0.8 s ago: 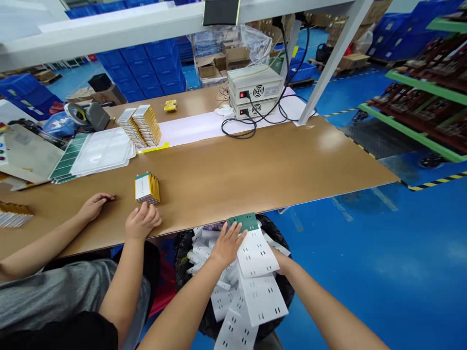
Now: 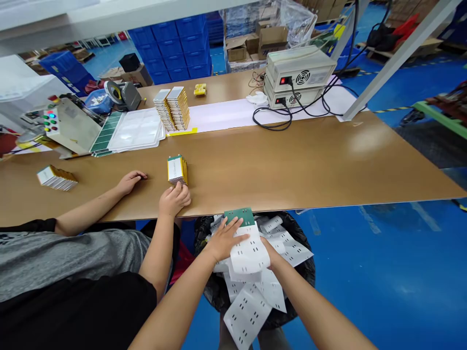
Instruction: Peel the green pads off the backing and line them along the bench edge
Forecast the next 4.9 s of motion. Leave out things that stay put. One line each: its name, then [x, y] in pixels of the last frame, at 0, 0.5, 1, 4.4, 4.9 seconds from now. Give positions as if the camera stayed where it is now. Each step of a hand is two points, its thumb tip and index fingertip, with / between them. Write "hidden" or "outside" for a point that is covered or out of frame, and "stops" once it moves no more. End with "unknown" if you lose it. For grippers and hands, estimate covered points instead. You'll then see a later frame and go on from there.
white backing sheet: [249, 253] [245, 258] [229, 255] [220, 270] [221, 271]
left hand: [240, 245]/[250, 236] [233, 232]/[242, 218] [186, 207]/[205, 201] unknown

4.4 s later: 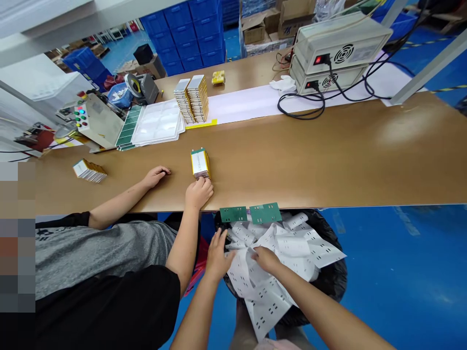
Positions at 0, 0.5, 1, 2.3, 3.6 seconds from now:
white backing sheet: [244, 261] [249, 262] [233, 257] [221, 243] [218, 256]
green pad: hidden [238, 255] [220, 239] [205, 216] [205, 216]
green pad: hidden hidden hidden [210, 255] [205, 241]
right hand: [249, 253]/[246, 252] [242, 259]/[238, 258] [222, 250]/[218, 245] [213, 264]/[207, 264] [225, 240]/[225, 236]

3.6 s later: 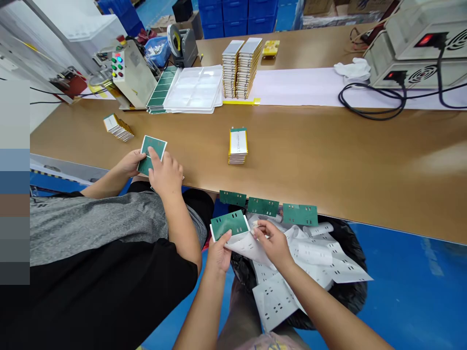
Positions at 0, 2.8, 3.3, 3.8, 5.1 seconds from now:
green pad: [229, 225] [204, 191] stops
left hand: [231, 231]/[227, 222] [239, 203]/[242, 202] unknown
right hand: [256, 230]/[254, 224] [260, 228]/[257, 219] [242, 210]/[241, 201] [242, 208]/[240, 199] [243, 199]/[235, 187]

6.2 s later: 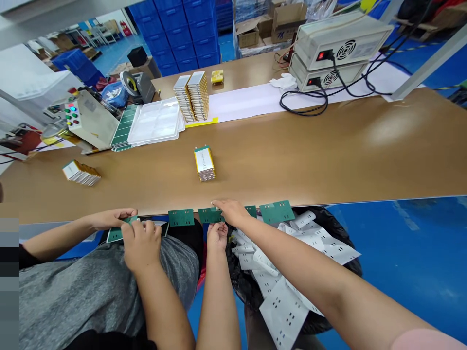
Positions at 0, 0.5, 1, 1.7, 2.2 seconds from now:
left hand: [155, 230]/[144, 232] [233, 236]/[228, 233] [271, 271]/[266, 262] [294, 279]/[290, 270] [281, 286]/[274, 278]
right hand: [224, 213]/[212, 204] [233, 214]/[222, 203] [279, 274]/[264, 257] [318, 246]/[322, 227] [313, 238]/[311, 221]

